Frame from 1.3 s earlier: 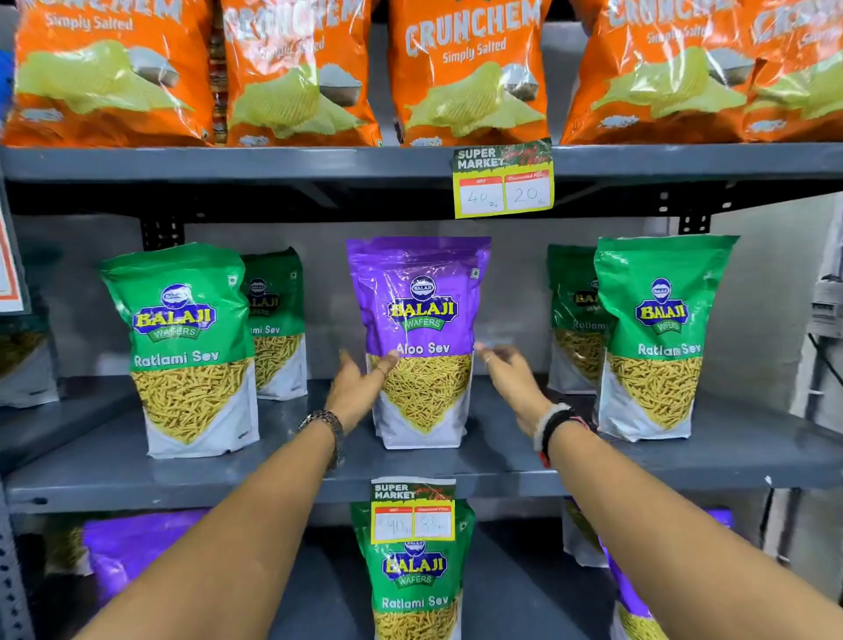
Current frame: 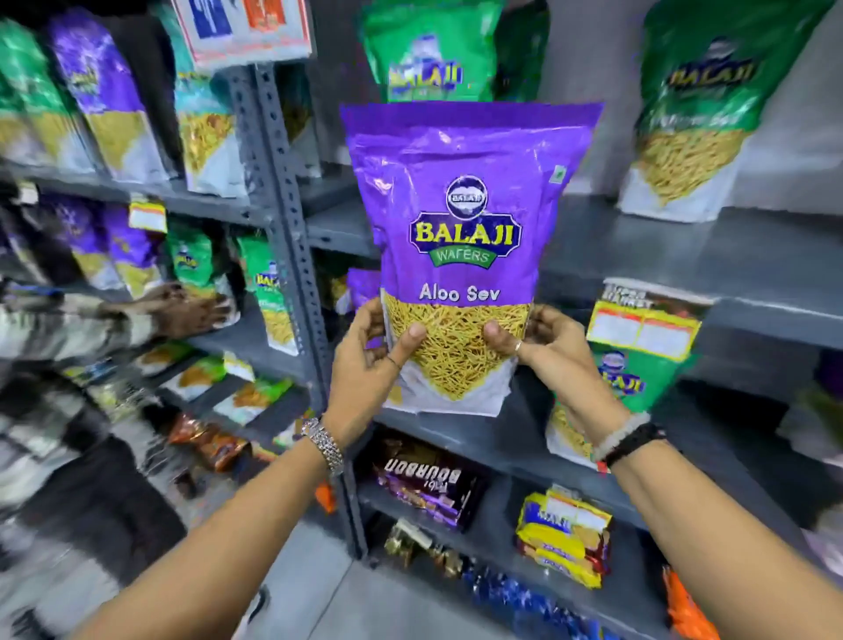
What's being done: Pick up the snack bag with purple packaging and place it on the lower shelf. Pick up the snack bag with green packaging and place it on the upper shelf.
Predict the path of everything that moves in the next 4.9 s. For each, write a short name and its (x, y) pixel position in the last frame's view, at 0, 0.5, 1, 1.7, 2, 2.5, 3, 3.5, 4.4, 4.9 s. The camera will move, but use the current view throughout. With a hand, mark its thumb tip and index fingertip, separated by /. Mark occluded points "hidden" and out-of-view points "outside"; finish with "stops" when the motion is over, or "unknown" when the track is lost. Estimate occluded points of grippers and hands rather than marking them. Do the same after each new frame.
purple Balaji Aloo Sev bag: (461, 261) (476, 371) (500, 359) (500, 369) stops
green Balaji Ratlami Sev bag: (609, 399) (609, 399) (609, 399) (609, 399) (601, 392) (665, 449) outside outside outside (725, 123)
left hand: (422, 331)/(409, 303) (448, 414)/(434, 385) (471, 391)/(462, 369) (550, 436)/(542, 419) (580, 421)/(566, 403) (624, 483)/(611, 460) (821, 520)/(804, 472) outside (792, 222)/(728, 181) (680, 210)/(642, 175)
right hand: (485, 330)/(497, 314) (492, 423)/(505, 400) (507, 399)/(524, 383) (610, 443)/(624, 436) (609, 437)/(628, 425) (678, 508)/(684, 492) outside outside (830, 246)/outside (715, 225)/(747, 201)

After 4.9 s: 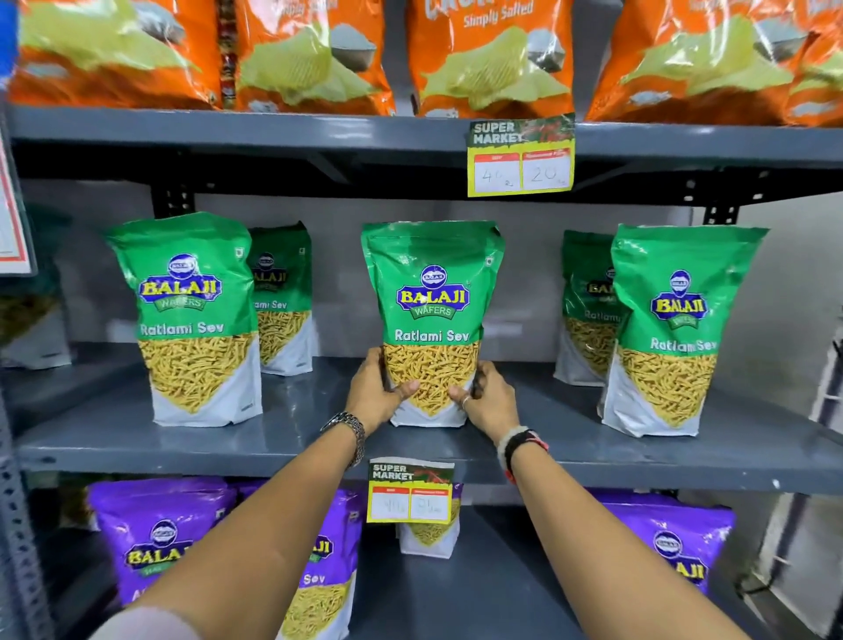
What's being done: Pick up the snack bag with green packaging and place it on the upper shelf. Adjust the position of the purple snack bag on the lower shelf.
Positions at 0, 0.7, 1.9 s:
purple Balaji Aloo Sev bag: (316, 565) (316, 565) (358, 556)
left hand: (421, 385)/(392, 357) (349, 515)/(348, 504) (347, 608)/(321, 594)
right hand: (447, 393)/(465, 371) (456, 526)/(462, 518) (387, 615)/(393, 593)

